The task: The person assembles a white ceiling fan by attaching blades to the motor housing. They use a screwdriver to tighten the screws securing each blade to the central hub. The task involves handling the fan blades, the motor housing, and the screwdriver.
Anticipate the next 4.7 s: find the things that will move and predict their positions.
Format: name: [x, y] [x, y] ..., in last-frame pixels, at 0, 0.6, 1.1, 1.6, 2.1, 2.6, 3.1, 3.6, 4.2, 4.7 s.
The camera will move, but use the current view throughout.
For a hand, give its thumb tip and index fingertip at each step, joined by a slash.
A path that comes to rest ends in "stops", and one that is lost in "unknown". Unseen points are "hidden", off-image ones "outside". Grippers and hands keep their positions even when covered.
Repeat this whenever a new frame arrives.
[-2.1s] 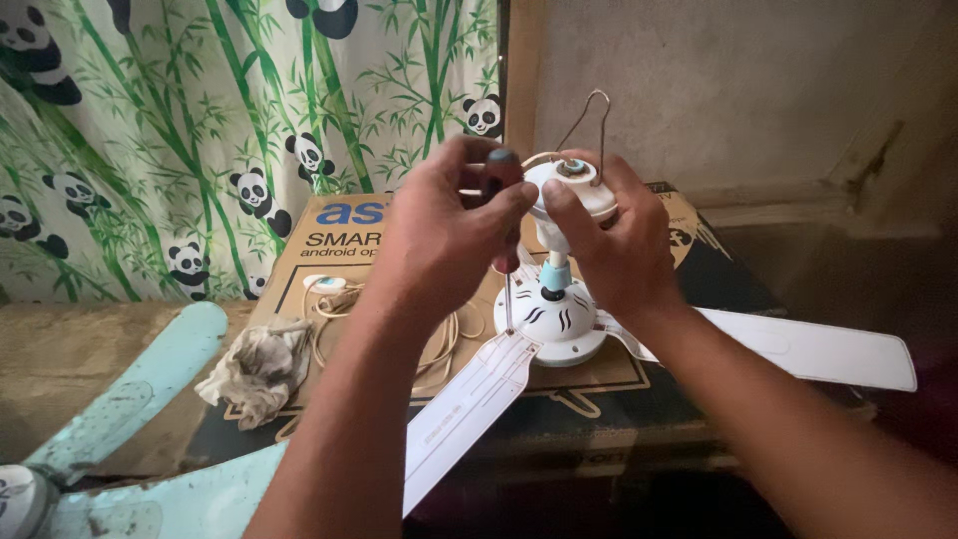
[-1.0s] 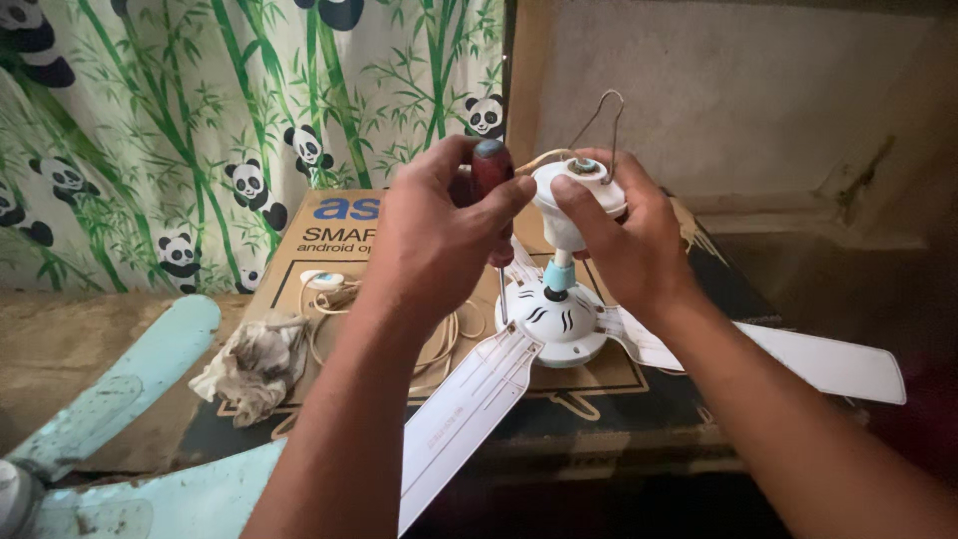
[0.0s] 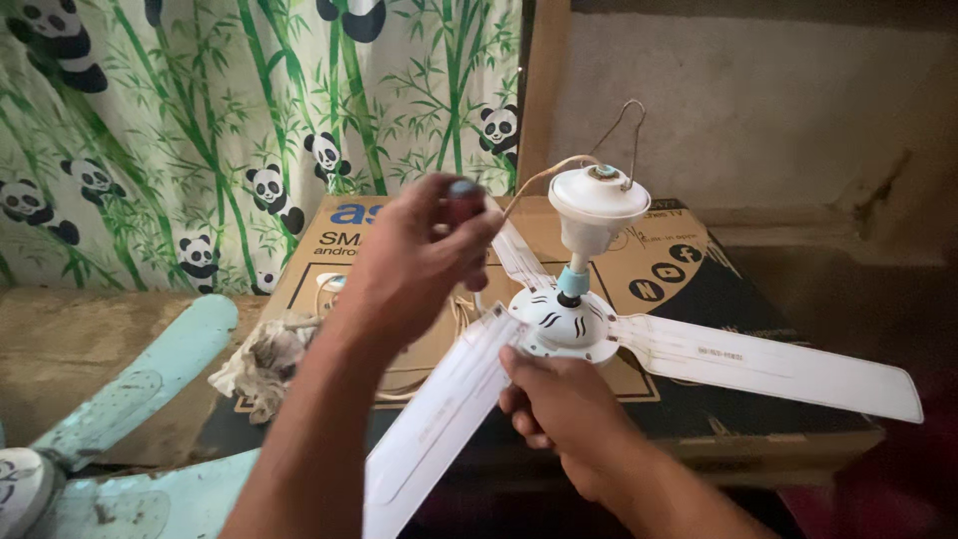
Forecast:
red-handled screwdriver: [470, 247] [297, 280] [326, 339] [354, 411] [341, 414] [328, 354] [292, 294] [160, 203] [273, 298] [307, 290]
white fan blade: [437, 419] [333, 411] [348, 418] [370, 442] [402, 422] [393, 378] [373, 308] [353, 284] [344, 292] [345, 287]
left hand: [495, 216]/[482, 208] [342, 242]/[322, 248] [372, 312]/[340, 315] [422, 340]/[393, 354] [382, 350]/[371, 344] [360, 288]/[349, 284] [322, 242]/[298, 237] [191, 159]/[143, 155] [353, 321]/[343, 299] [364, 305]/[351, 290]
right hand: [508, 356]/[512, 395] [413, 302]/[428, 331] [419, 297]/[429, 316] [411, 302]/[430, 320] [430, 313]/[439, 339] [421, 327]/[428, 353] [416, 266]/[418, 283] [409, 269]/[403, 275] [402, 286]/[395, 289] [410, 271]/[394, 274]

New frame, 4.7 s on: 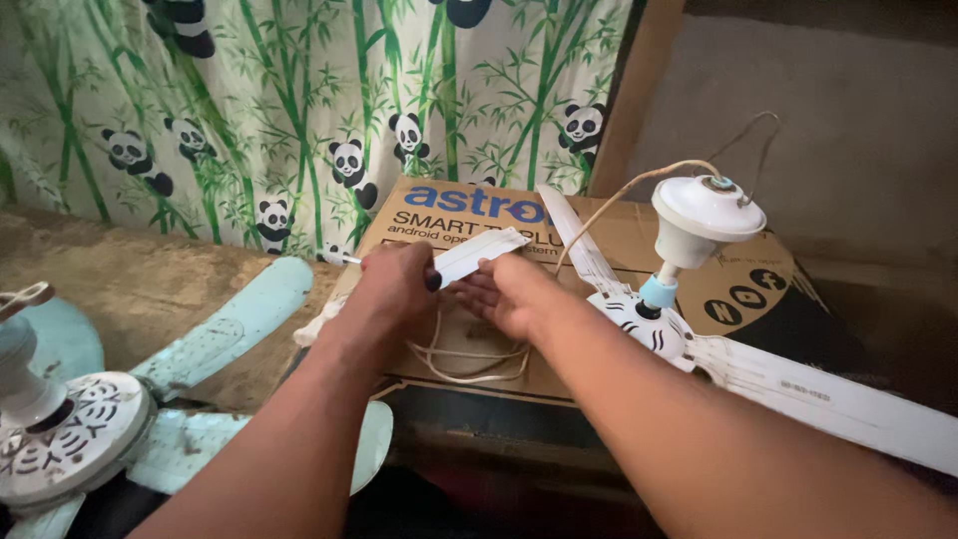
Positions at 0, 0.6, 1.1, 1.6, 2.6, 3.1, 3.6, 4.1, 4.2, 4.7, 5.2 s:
red-handled screwdriver: [386, 269] [492, 269] [590, 263] [603, 262] [566, 239] [556, 219] [553, 223] [559, 234] [560, 234] [583, 230] [580, 244]
white ceiling fan: [647, 314] [647, 314] [647, 317] [645, 325] [603, 286] [584, 275] [588, 299] [587, 310] [587, 310] [588, 308] [586, 318]
white fan blade: [434, 274] [455, 306] stops
left hand: [438, 292]/[427, 276] [525, 272]/[492, 240] [660, 276]/[612, 266] [663, 259]/[632, 258] [619, 201]/[581, 203] [600, 171]/[563, 181] [605, 179]/[561, 179] [602, 192]/[563, 186] [600, 203]/[564, 191] [628, 206]/[586, 194] [627, 216]/[588, 204]
right hand: [484, 263]/[466, 264] [686, 314]/[695, 333] [642, 322]/[671, 297] [629, 329]/[645, 320] [593, 270]/[613, 296] [573, 257]/[566, 279] [575, 279]/[611, 307] [615, 310]/[616, 314] [615, 305]/[608, 304] [578, 337]/[560, 323] [565, 339]/[557, 330]

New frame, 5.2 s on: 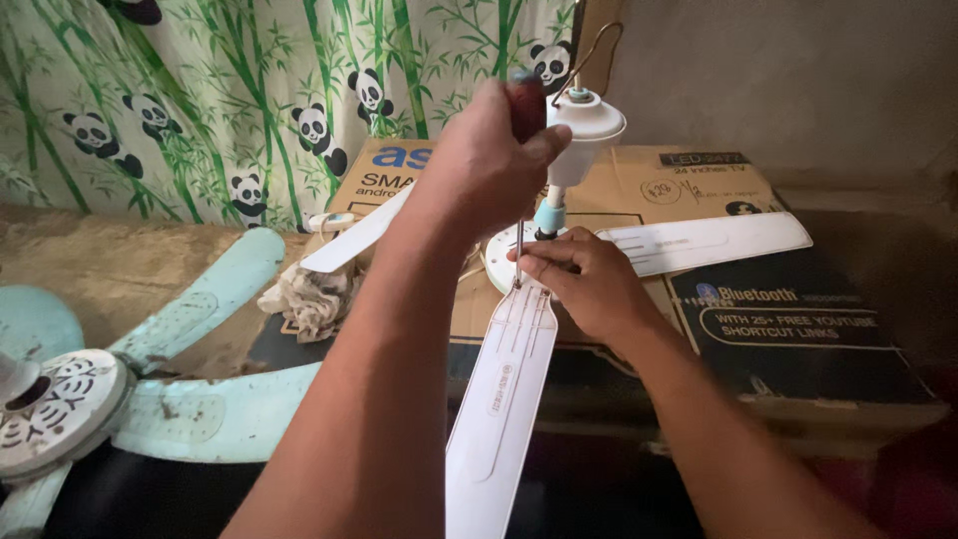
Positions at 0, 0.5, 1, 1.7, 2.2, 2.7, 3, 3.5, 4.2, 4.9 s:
left hand: [567, 123]/[529, 117] [570, 121]/[527, 117] [572, 119]/[522, 100] [567, 135]/[547, 61] [588, 124]/[526, 70] [539, 174]/[510, 158] [557, 174]/[519, 162] [552, 171]/[509, 161] [543, 158]/[509, 139] [556, 152]/[516, 140]
right hand: [522, 264]/[517, 258] [521, 261]/[516, 254] [520, 263]/[519, 254] [521, 248]/[519, 250] [522, 257]/[524, 259] [522, 255]/[523, 247] [579, 169]/[560, 175] [521, 97]/[529, 81] [526, 108]/[529, 97] [526, 121]/[538, 59]

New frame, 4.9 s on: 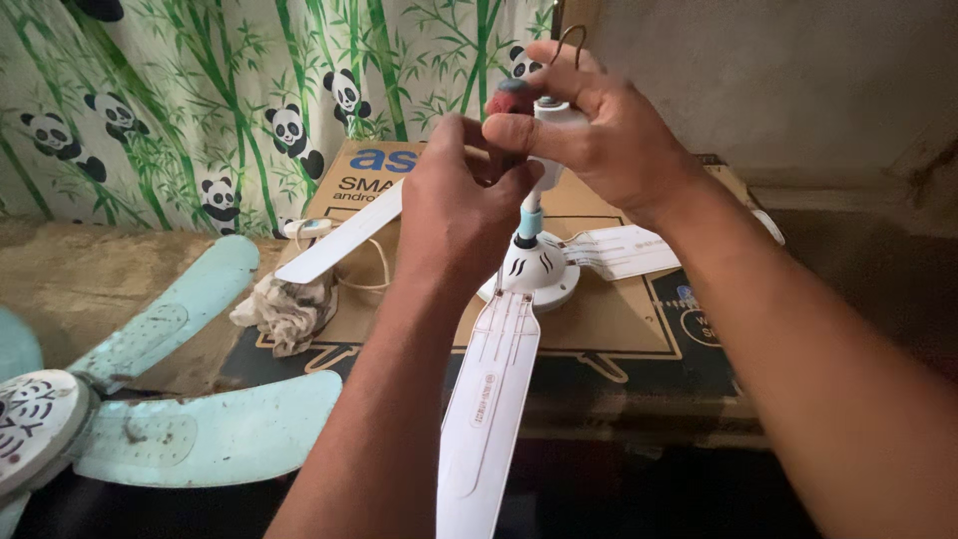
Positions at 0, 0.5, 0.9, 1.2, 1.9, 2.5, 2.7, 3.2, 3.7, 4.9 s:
left hand: [534, 162]/[495, 150] [521, 173]/[502, 161] [540, 178]/[501, 172] [545, 174]/[513, 167] [518, 182]/[487, 176] [521, 171]/[495, 158] [522, 159]/[501, 135] [531, 136]/[499, 109] [523, 146]/[500, 111] [537, 158]/[511, 127]
right hand: [503, 131]/[514, 69] [516, 125]/[508, 101] [514, 137]/[511, 103] [497, 149]/[505, 107] [505, 133]/[506, 91] [509, 122]/[507, 100] [514, 117]/[497, 95] [524, 94]/[511, 98] [532, 87]/[517, 101] [530, 75]/[504, 89]

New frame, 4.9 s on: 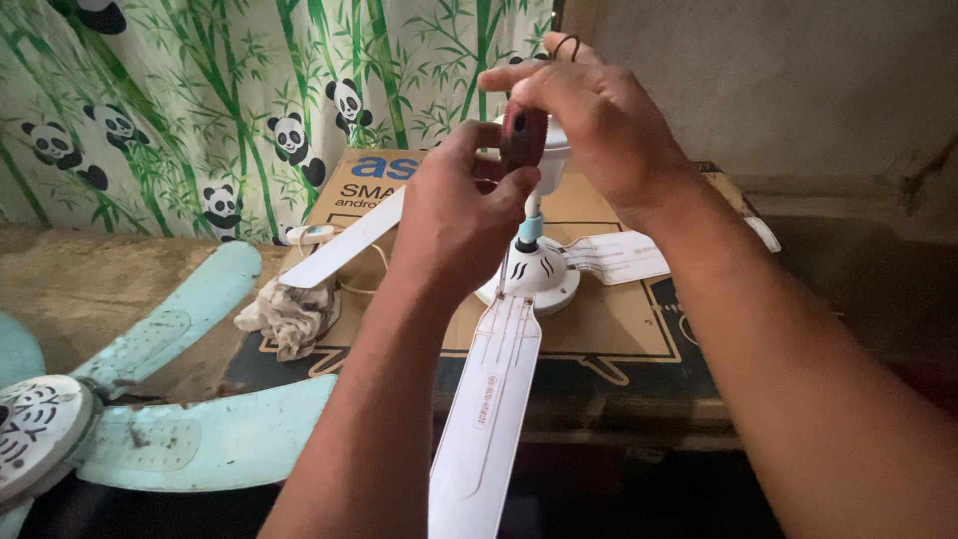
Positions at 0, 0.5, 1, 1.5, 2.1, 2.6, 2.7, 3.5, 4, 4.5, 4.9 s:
left hand: [534, 170]/[509, 140] [529, 168]/[507, 137] [531, 169]/[504, 131] [534, 161]/[507, 130] [527, 152]/[511, 123] [534, 152]/[506, 124] [528, 150]/[505, 120] [527, 145]/[503, 132] [529, 156]/[514, 125] [528, 143]/[501, 114] [537, 151]/[497, 138]
right hand: [527, 91]/[502, 104] [540, 93]/[511, 108] [544, 88]/[520, 103] [536, 93]/[514, 102] [536, 92]/[513, 117] [523, 103]/[514, 109] [529, 101]/[513, 111] [529, 106]/[506, 103] [533, 106]/[511, 98] [522, 105]/[509, 99] [500, 112]/[499, 118]

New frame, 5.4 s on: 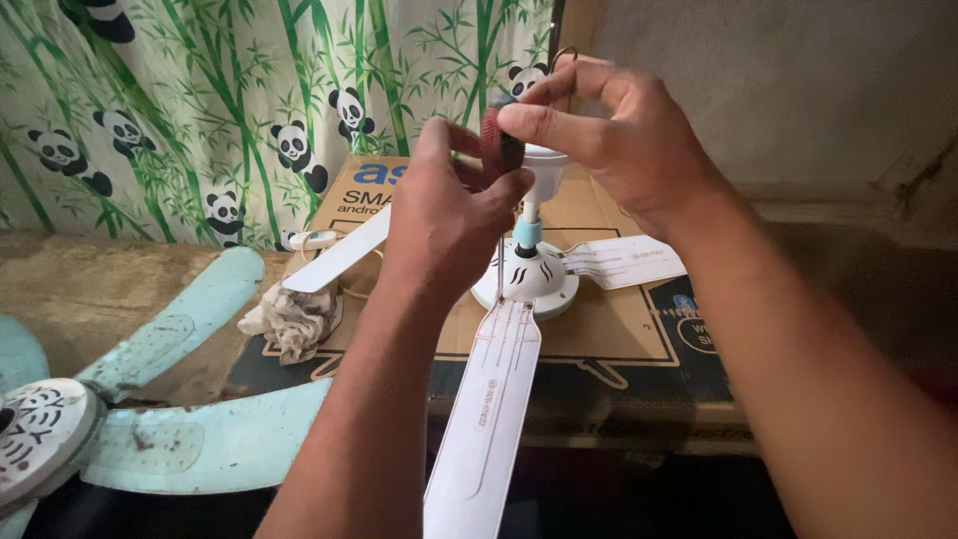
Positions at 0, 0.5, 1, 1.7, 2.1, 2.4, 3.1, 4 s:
red-handled screwdriver: [501, 180] [504, 180] [510, 183] [516, 180] [513, 183] [517, 184] [512, 185] [540, 185]
left hand: [525, 173]/[486, 154] [521, 187]/[495, 161] [525, 194]/[503, 184] [524, 189]/[507, 168] [527, 199]/[493, 180] [536, 199]/[509, 183] [533, 201]/[494, 186] [562, 195]/[523, 183]
right hand: [521, 123]/[520, 122] [519, 119]/[508, 126] [524, 121]/[514, 123] [542, 113]/[522, 111] [516, 126]/[514, 119] [508, 136]/[512, 134] [516, 137]/[519, 129] [542, 130]/[540, 125]

